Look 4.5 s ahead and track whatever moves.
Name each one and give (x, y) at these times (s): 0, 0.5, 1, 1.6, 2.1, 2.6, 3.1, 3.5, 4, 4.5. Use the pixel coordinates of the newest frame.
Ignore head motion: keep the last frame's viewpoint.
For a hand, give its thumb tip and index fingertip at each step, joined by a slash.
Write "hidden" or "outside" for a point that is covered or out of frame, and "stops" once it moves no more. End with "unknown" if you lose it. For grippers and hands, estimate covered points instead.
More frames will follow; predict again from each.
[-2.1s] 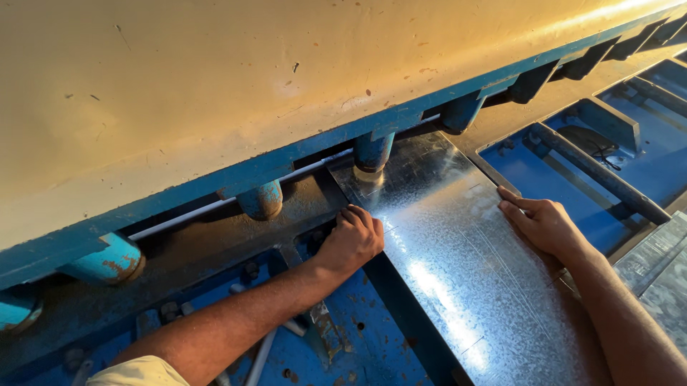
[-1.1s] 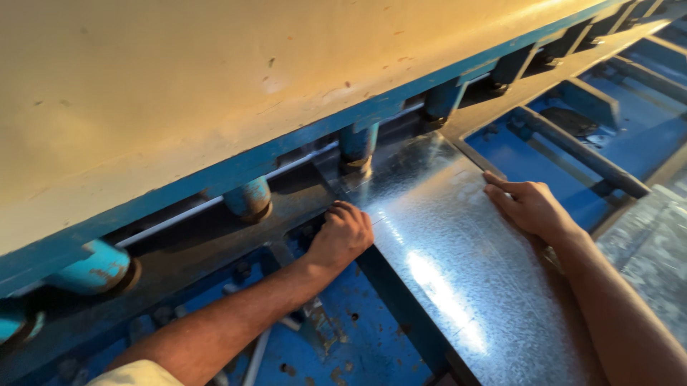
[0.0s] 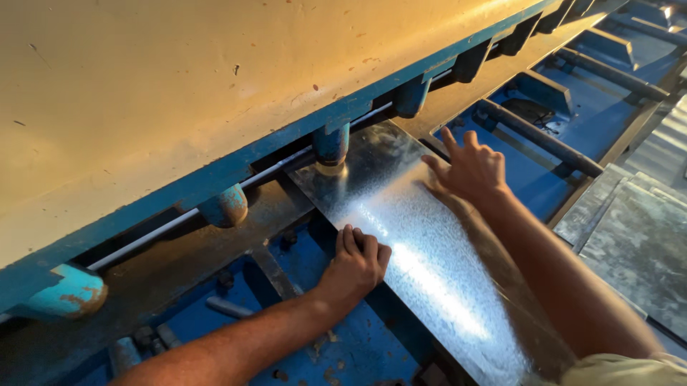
galvanized metal sheet: (429, 247) (428, 235) (428, 228) (431, 228) (430, 229) stops
left hand: (357, 238)/(362, 243) (319, 213)/(321, 195) (318, 216)/(328, 192) (317, 211)/(328, 189) (317, 211)/(327, 189) (317, 212)/(327, 189) (321, 210)/(325, 190) (315, 212)/(324, 191) stops
right hand: (426, 162)/(447, 128) (500, 231)/(501, 199) (504, 218)/(499, 194) (504, 215)/(498, 197) stops

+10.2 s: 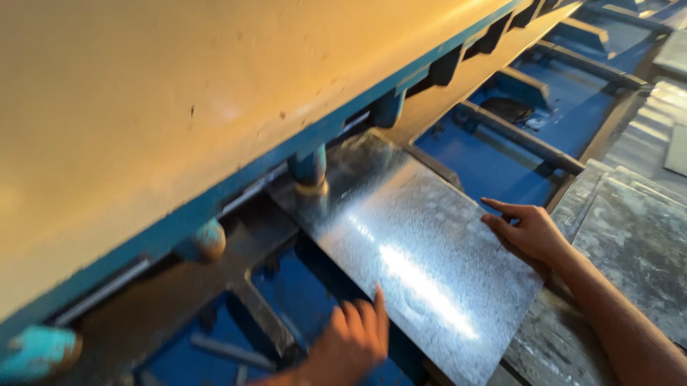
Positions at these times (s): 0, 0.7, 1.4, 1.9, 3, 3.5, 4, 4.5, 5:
galvanized metal sheet: (413, 249) (412, 249) (367, 204) (364, 201) (367, 197) (367, 196) (361, 197) (361, 197) (366, 194)
left hand: (369, 319)/(376, 290) (405, 356)/(409, 336) (374, 306)/(339, 259) (362, 279)/(322, 240) (315, 244)/(305, 219) stops
right hand: (485, 218)/(483, 197) (516, 329)/(475, 247) (429, 250)/(411, 185) (423, 222)/(408, 171) (425, 215)/(416, 174) stops

